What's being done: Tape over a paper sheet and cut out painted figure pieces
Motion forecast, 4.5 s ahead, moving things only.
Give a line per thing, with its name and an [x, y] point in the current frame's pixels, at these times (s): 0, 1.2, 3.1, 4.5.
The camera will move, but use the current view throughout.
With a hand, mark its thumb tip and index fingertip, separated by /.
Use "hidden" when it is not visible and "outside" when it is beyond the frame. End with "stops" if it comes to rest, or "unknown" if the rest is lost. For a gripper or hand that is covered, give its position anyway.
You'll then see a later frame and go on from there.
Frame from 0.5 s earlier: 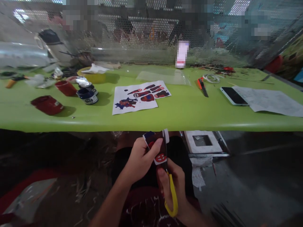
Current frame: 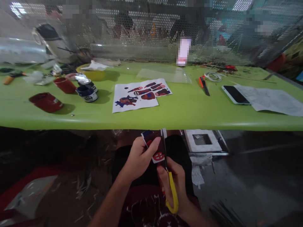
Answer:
scissors with yellow and red handles: [168, 169] [179, 167] [166, 158] [185, 4]
red and black painted paper piece: [154, 145] [140, 142] [145, 129] outside
left hand: [159, 138]/[154, 151] [148, 140]/[146, 142] [153, 131]/[151, 140] outside
right hand: [158, 165]/[154, 170] [177, 172]/[171, 171] [160, 173]/[155, 160] [170, 11]/[174, 21]

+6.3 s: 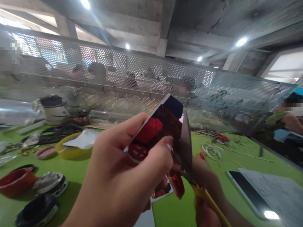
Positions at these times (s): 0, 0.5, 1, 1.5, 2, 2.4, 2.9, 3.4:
red and black painted paper piece: [156, 129] [157, 129] [157, 129] [158, 130] [167, 135] [168, 138] [169, 140] [171, 137]
left hand: [173, 142]/[172, 147] [172, 139]/[173, 146] [172, 140]/[173, 149] [175, 135]/[173, 149] [185, 143]/[180, 157] [188, 143]/[186, 158] [192, 147]/[188, 160] [193, 144]/[190, 161]
right hand: [166, 190]/[162, 178] [188, 222]/[176, 191] [178, 218]/[168, 186] outside/[158, 167] [206, 219]/[170, 172] [209, 207]/[163, 163] [202, 214]/[157, 154] [195, 210]/[157, 153]

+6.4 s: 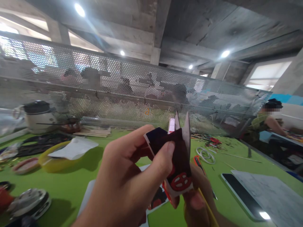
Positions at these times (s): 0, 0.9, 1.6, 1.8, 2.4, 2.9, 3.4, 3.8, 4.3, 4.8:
scissors with yellow and red handles: [194, 177] [192, 177] [191, 173] [194, 171] [202, 148] [210, 145] [201, 145] [200, 147] [211, 146] [217, 145]
red and black painted paper piece: [174, 161] [173, 159] [169, 155] [159, 146] [172, 141] [177, 155] [171, 132] [176, 135] [184, 136] [189, 133]
left hand: [174, 144]/[169, 167] [171, 144]/[168, 165] [166, 141]/[164, 162] [158, 133]/[154, 153] [172, 138]/[169, 149] [178, 150]/[176, 147] [170, 131]/[169, 137] [175, 136]/[174, 141] [192, 153]/[191, 162] [186, 156]/[187, 157]
right hand: [201, 201]/[156, 170] [195, 199]/[152, 162] [195, 198]/[158, 171] [198, 180]/[179, 183] [184, 150]/[184, 155] [193, 145]/[194, 153] [195, 148]/[188, 152] [186, 149]/[183, 153] [193, 149]/[194, 153] [198, 145]/[200, 150]

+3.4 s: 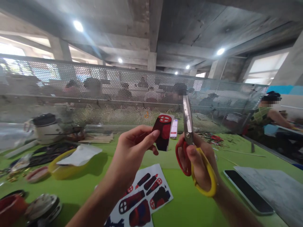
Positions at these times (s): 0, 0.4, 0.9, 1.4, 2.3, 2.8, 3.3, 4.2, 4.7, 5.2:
scissors with yellow and red handles: [190, 141] [189, 143] [199, 141] [203, 140] [171, 166] [172, 166] [170, 166] stops
red and black painted paper piece: [162, 132] [167, 134] [174, 135] [179, 131] [135, 112] [136, 114] [136, 111] [138, 111] stops
left hand: [161, 131]/[161, 136] [166, 135]/[166, 139] [182, 149]/[182, 157] [177, 152]/[178, 153] [149, 132]/[149, 143] [157, 137]/[157, 143] [157, 137]/[156, 143] [157, 136]/[156, 143] [157, 136]/[156, 142] [158, 136]/[155, 146]
right hand: [184, 144]/[180, 148] [176, 146]/[176, 149] [183, 145]/[185, 149] [187, 141]/[190, 146] [167, 197]/[160, 169] [164, 199]/[159, 172] [164, 197]/[161, 172] [163, 198]/[161, 176] [164, 193]/[160, 175] [165, 186]/[163, 177]

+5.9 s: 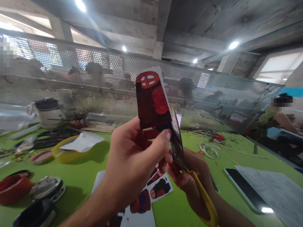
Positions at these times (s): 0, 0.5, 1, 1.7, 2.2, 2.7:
right hand: [178, 182]/[171, 175] [178, 180]/[171, 175] [176, 176]/[174, 174] [172, 173]/[169, 174] [171, 174]/[170, 177] [171, 172]/[169, 174]

